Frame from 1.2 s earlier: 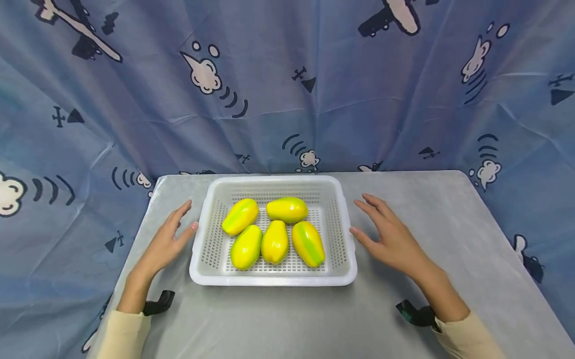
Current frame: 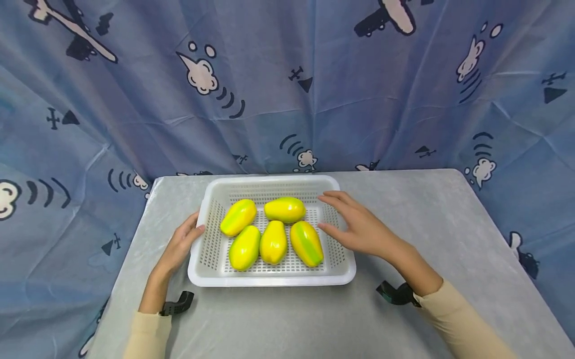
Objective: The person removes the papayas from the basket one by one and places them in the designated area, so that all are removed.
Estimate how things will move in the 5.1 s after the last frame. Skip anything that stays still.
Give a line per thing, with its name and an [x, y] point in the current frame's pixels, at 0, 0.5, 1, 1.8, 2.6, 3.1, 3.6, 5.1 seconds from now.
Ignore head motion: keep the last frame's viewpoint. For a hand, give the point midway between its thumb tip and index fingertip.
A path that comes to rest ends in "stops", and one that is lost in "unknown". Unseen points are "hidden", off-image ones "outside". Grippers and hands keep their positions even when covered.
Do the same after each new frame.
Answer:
yellow-green papaya: [306, 244] [306, 244] [306, 244] [305, 244] [307, 246] [305, 242] [304, 238] [331, 211]
right hand: [328, 211] [312, 210] [306, 224] [298, 238] [304, 241] [305, 239] [306, 233] [341, 207]

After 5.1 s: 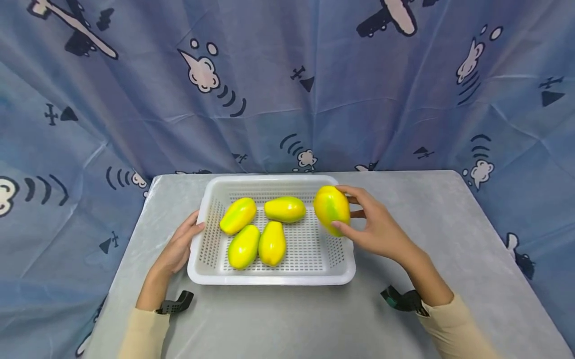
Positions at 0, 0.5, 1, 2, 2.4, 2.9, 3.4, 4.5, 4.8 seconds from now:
yellow-green papaya: [332, 210] [349, 211] [383, 223] [396, 245] [392, 246] [387, 246] stops
right hand: [342, 206] [361, 207] [396, 220] [410, 239] [406, 239] [400, 238] [397, 236] [401, 230] [400, 221]

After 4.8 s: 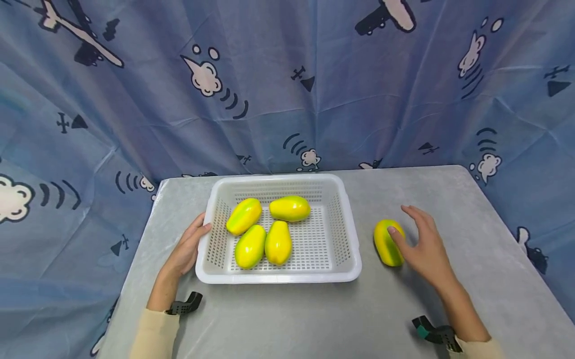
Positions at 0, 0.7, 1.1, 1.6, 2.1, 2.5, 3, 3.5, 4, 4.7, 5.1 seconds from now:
right hand: [405, 217] [379, 212] [365, 219] [342, 218] [325, 217] [312, 220] [296, 226] [287, 234] [282, 237] [283, 250] [287, 246]

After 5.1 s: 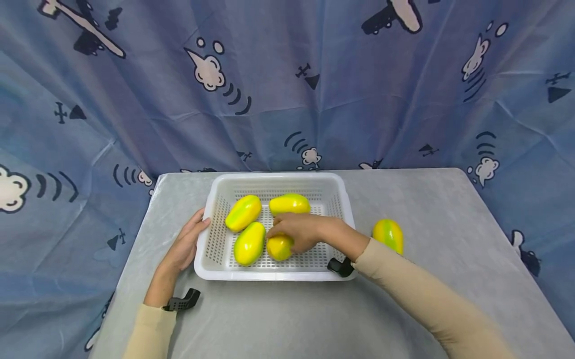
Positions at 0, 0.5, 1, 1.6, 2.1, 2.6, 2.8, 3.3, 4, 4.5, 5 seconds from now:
yellow-green papaya: [281, 242] [282, 242] [283, 239] [283, 238] [284, 236] [296, 229] [304, 228] [322, 220] [352, 214] [377, 217] [397, 224]
right hand: [288, 244] [280, 240] [284, 241] [282, 238] [285, 235] [300, 228] [308, 224] [331, 214] [366, 207] [390, 209] [409, 215]

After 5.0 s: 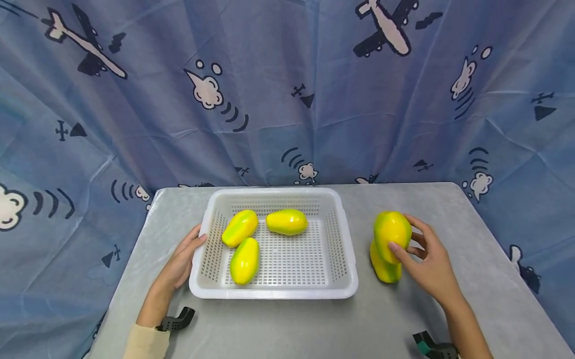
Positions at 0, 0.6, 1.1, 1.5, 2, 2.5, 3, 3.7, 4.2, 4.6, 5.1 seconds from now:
yellow-green papaya: [393, 237] [405, 243] [413, 248] [420, 253] [423, 260] [421, 263] stops
right hand: [404, 229] [418, 233] [427, 237] [433, 241] [435, 247] stops

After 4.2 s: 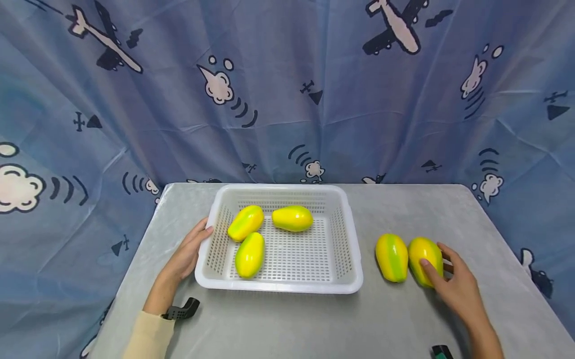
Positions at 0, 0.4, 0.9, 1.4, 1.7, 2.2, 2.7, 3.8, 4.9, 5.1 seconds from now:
right hand: [439, 250] [437, 249] [440, 249] [444, 244] [427, 235] [405, 225] [379, 219] [337, 207] [303, 212] [301, 212]

